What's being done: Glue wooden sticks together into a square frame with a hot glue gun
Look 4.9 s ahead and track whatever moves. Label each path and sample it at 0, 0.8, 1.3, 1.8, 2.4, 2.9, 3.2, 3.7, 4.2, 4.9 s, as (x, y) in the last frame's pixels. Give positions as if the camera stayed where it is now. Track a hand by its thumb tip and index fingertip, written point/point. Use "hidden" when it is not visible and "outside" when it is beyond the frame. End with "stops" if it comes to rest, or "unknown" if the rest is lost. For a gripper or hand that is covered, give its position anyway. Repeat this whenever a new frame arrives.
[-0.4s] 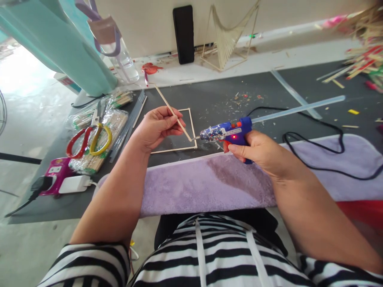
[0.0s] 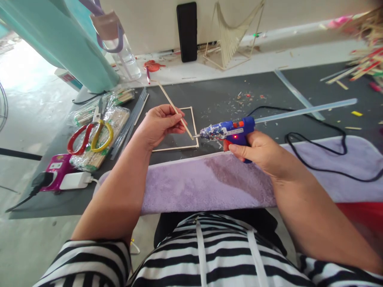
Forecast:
blue hot glue gun: (232, 132) (249, 121) (251, 120) (250, 120) (249, 120) (240, 122) (233, 129) (227, 131) stops
thin wooden stick: (176, 112) (180, 113) (186, 112) (188, 114) (191, 117) (193, 118) (192, 118) (191, 119) (193, 118) (194, 116)
left hand: (184, 116)/(182, 116) (189, 122)/(186, 121) (195, 128)/(194, 125) (198, 130)/(195, 128) (200, 133)/(197, 131) (199, 141)/(199, 139) (199, 142)/(198, 139) (196, 141)/(197, 140) stops
right hand: (224, 145)/(224, 142) (237, 134)/(239, 133) (237, 132)/(240, 130) (237, 132)/(238, 130) (235, 133)/(237, 131) (226, 125)/(229, 125) (218, 132)/(223, 131) (211, 135)/(219, 134) stops

